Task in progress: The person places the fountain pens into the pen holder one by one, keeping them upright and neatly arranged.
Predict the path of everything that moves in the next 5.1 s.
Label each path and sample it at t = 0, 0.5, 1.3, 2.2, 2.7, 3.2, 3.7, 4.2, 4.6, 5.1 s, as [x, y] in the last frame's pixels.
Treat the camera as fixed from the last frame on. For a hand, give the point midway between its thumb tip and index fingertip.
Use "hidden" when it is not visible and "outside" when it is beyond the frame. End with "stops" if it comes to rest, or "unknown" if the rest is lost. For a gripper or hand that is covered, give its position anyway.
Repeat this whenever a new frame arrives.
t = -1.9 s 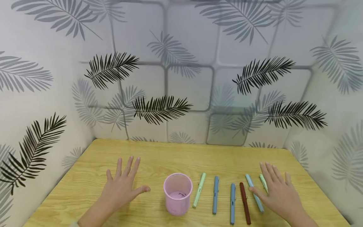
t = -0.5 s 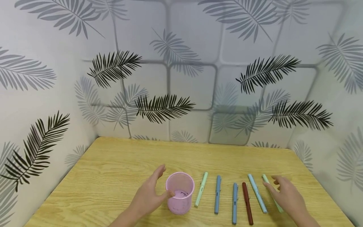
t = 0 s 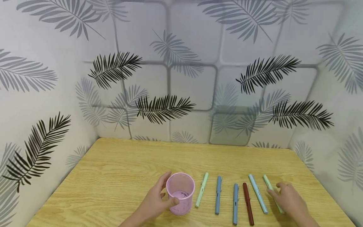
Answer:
light green fountain pen: [273, 192] [272, 191] [273, 188] [268, 178] [260, 175] [254, 174] [242, 170] [234, 167] [224, 165] [213, 164]
right hand: [264, 182] [264, 186] [266, 183] [260, 173] [252, 170] [246, 168] [236, 166] [228, 163] [220, 161] [210, 161]

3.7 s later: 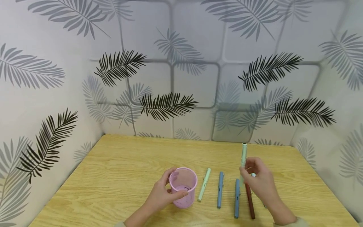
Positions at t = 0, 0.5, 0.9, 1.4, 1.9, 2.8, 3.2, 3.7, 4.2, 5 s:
light green fountain pen: [243, 164] [235, 161] [226, 160] [216, 158] [206, 158] [195, 162] [194, 168] [192, 175] [182, 178] [182, 178]
right hand: [238, 161] [230, 158] [222, 157] [213, 156] [204, 155] [193, 159] [193, 166] [195, 168] [198, 169] [211, 169]

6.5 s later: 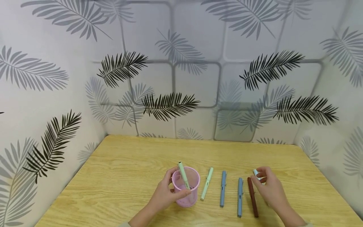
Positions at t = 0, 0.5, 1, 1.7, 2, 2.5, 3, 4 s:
light blue fountain pen: [258, 175] [258, 175] [260, 184] [261, 184] [261, 184] [260, 183] [260, 177] [247, 173]
right hand: [249, 167] [255, 174] [256, 178] [258, 180] [257, 180] [258, 180] [257, 176] [242, 171]

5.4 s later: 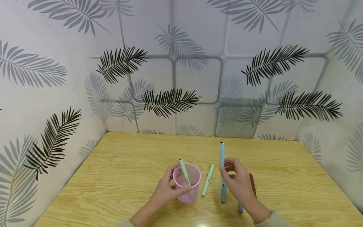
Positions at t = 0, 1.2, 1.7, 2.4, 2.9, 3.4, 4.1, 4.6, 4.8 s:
light blue fountain pen: [222, 163] [204, 151] [196, 155] [195, 162] [187, 174] stops
right hand: [220, 161] [203, 150] [195, 154] [195, 161] [198, 166] [203, 166] [211, 166] [220, 165] [224, 166]

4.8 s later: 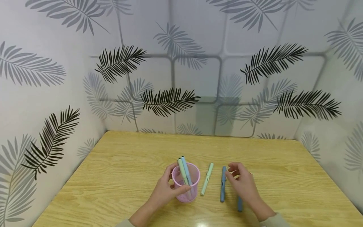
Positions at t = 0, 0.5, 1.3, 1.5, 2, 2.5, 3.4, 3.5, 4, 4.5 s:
dark red fountain pen: [252, 189] [252, 189] [252, 189] [252, 189] [252, 189] [252, 193] [253, 189] [253, 188] [253, 183] [250, 181]
right hand: [224, 165] [235, 165] [244, 169] [244, 170] [245, 173] [245, 174] [244, 171] [244, 170] [244, 166] [243, 163]

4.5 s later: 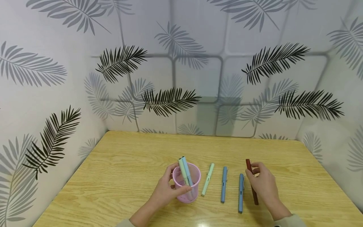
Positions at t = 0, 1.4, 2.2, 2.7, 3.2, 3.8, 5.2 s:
dark red fountain pen: [252, 182] [237, 171] [221, 159] [208, 155] [200, 157] [198, 166] [192, 169]
right hand: [244, 163] [234, 156] [219, 148] [207, 145] [199, 147] [197, 155] [203, 162]

